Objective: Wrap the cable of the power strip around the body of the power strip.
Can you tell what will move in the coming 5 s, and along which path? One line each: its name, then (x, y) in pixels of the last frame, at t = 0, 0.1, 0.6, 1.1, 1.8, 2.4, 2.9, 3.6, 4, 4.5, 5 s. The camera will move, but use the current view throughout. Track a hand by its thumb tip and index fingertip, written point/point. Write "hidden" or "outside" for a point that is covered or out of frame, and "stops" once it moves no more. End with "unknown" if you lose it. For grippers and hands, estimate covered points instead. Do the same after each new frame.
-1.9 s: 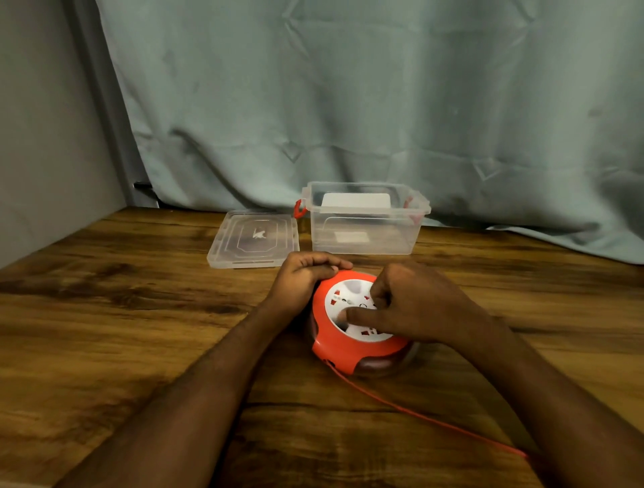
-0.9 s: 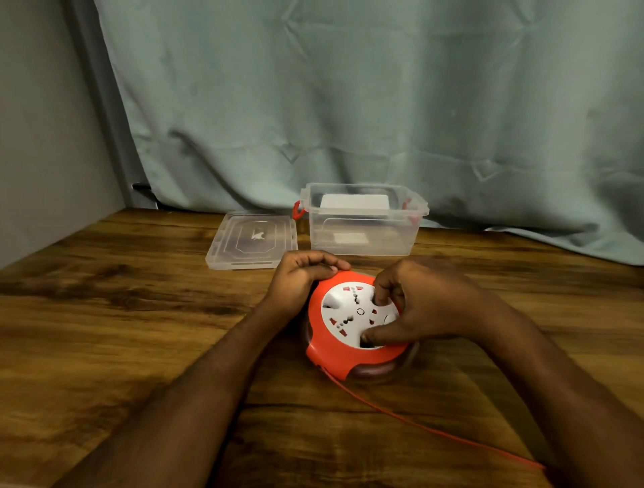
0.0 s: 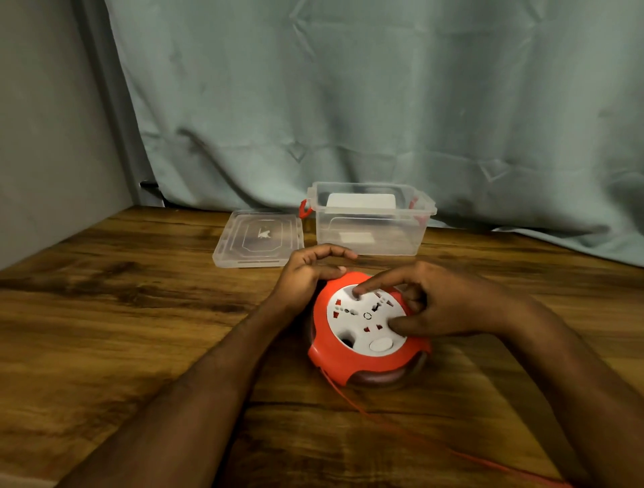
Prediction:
left hand: (342, 273)/(354, 259) (344, 273)/(353, 253) (338, 270)/(344, 246) (337, 271)/(341, 242) (339, 272)/(339, 237) (341, 274)/(351, 255) (341, 276)/(359, 273) (346, 278)/(359, 256) (345, 274)/(356, 254) stops
right hand: (390, 320)/(355, 290) (390, 325)/(356, 291) (354, 332)/(400, 316) (372, 309)/(375, 302) (375, 340)/(372, 297) (348, 325)/(399, 325) (392, 325)/(357, 293) (377, 346)/(370, 301) (347, 329)/(399, 311) (388, 318)/(360, 290) (376, 344)/(376, 302)

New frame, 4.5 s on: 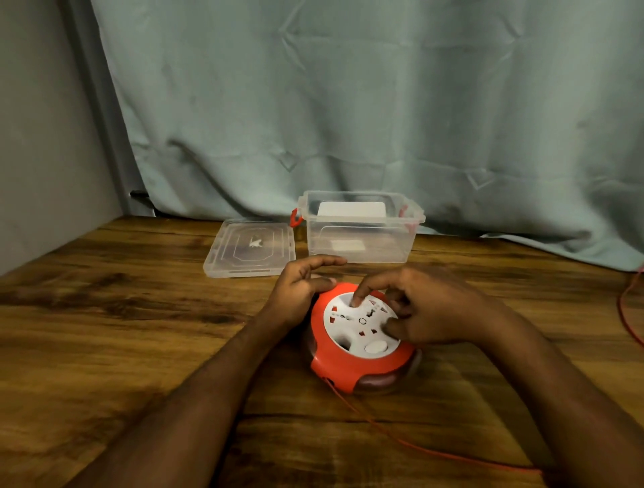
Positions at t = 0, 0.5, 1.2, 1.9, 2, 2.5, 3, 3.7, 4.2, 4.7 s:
left hand: (335, 282)/(345, 259) (334, 285)/(343, 260) (333, 285)/(343, 260) (340, 290)/(353, 256) (338, 289)/(349, 257) (336, 285)/(321, 233) (334, 283)/(323, 232) (337, 285)/(336, 238) (333, 284)/(328, 237) (333, 285)/(328, 239)
right hand: (378, 326)/(350, 299) (366, 353)/(366, 310) (374, 323)/(367, 312) (378, 354)/(349, 310) (377, 356)/(351, 310) (358, 354)/(392, 324) (335, 338)/(365, 319) (383, 337)/(351, 306) (362, 354)/(372, 316) (342, 350)/(391, 333)

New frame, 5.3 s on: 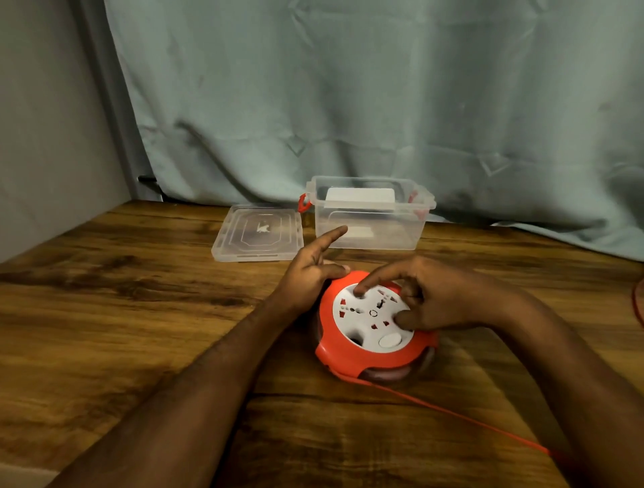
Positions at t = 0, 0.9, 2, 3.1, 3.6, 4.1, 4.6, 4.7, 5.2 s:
left hand: (344, 269)/(348, 228) (340, 266)/(344, 229) (347, 274)/(357, 241) (344, 273)/(355, 244) (356, 276)/(366, 244) (348, 275)/(358, 242) (347, 272)/(357, 243) (347, 271)/(356, 242) (354, 276)/(365, 242)
right hand: (391, 317)/(355, 288) (357, 328)/(403, 309) (386, 336)/(359, 294) (356, 329)/(401, 319) (393, 330)/(349, 295) (378, 349)/(372, 307) (349, 338)/(396, 317) (345, 334)/(388, 317) (397, 324)/(355, 297)

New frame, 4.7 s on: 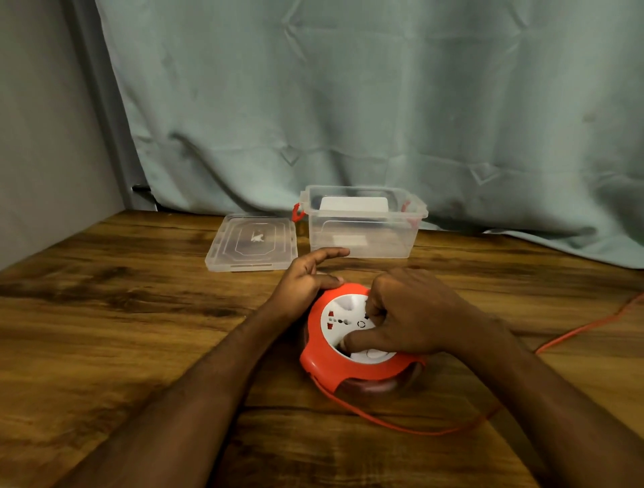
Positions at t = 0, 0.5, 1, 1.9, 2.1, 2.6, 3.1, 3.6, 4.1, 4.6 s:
left hand: (340, 281)/(349, 252) (347, 286)/(358, 252) (341, 285)/(351, 251) (339, 284)/(350, 253) (344, 284)/(355, 253) (353, 293)/(354, 250) (350, 291)/(351, 250) (350, 290)/(351, 251) stops
right hand: (337, 345)/(380, 327) (389, 334)/(348, 307) (371, 355)/(363, 311) (354, 321)/(377, 313) (383, 327)/(344, 302) (384, 338)/(345, 306) (376, 353)/(354, 309) (360, 364)/(387, 330) (340, 352)/(381, 322) (350, 337)/(388, 328)

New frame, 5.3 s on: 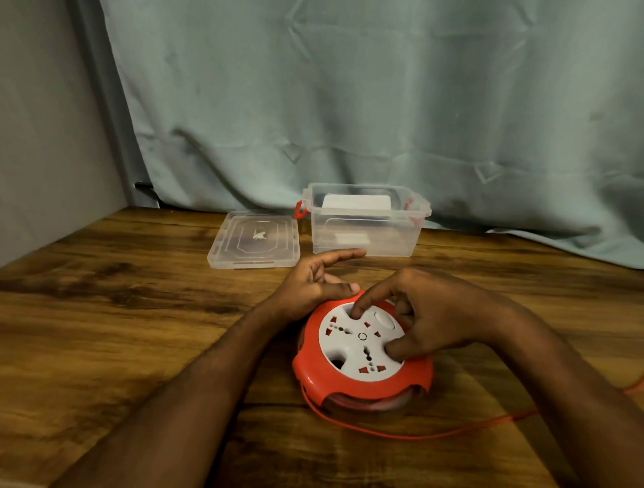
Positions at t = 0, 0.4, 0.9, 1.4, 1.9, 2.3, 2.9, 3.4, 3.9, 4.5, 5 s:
round orange and white power strip reel with cable: (362, 348) (358, 348) (361, 342) (362, 334) (356, 355) (355, 349) (363, 332) (361, 329) (362, 344) (358, 339) (358, 331)
left hand: (358, 291)/(365, 253) (355, 289)/(361, 247) (352, 286)/(356, 249) (348, 281)/(347, 242) (361, 298)/(366, 254) (352, 292)/(355, 246) (347, 280)/(335, 233) (345, 277)/(337, 235) (352, 288)/(357, 248) (349, 285)/(350, 244) (344, 277)/(344, 245)
right hand: (383, 348)/(346, 313) (370, 362)/(357, 315) (346, 360)/(394, 334) (370, 318)/(356, 298) (378, 347)/(338, 312) (372, 361)/(353, 316) (362, 351)/(381, 317) (341, 335)/(391, 321) (386, 340)/(347, 306) (354, 360)/(378, 326) (345, 328)/(380, 319)

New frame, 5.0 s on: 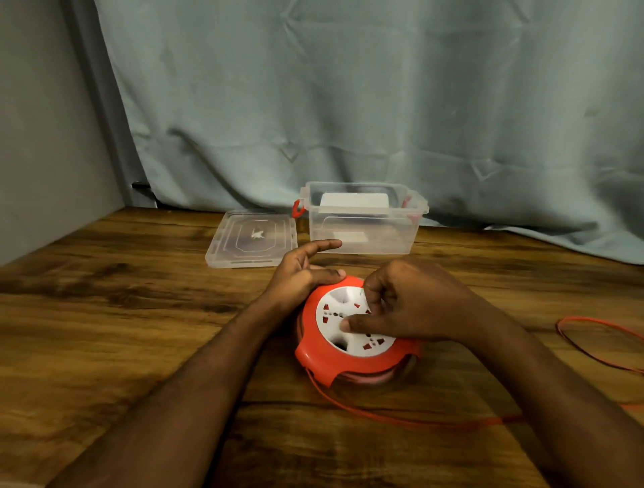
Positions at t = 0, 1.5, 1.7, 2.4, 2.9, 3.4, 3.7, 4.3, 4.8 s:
round orange and white power strip reel with cable: (357, 329) (357, 336) (356, 336) (352, 345) (357, 331) (357, 344) (354, 343) (356, 337) (357, 343)
left hand: (342, 275)/(342, 243) (347, 281)/(347, 242) (347, 281)/(347, 242) (351, 288)/(354, 245) (344, 278)/(343, 242) (350, 288)/(358, 250) (350, 287)/(353, 246) (347, 282)/(348, 245) (349, 287)/(354, 250)
right hand: (343, 326)/(379, 316) (338, 348)/(388, 330) (364, 321)/(353, 309) (367, 357)/(355, 313) (338, 343)/(388, 326) (381, 334)/(339, 305) (373, 347)/(343, 304) (348, 354)/(387, 328) (378, 330)/(334, 299)

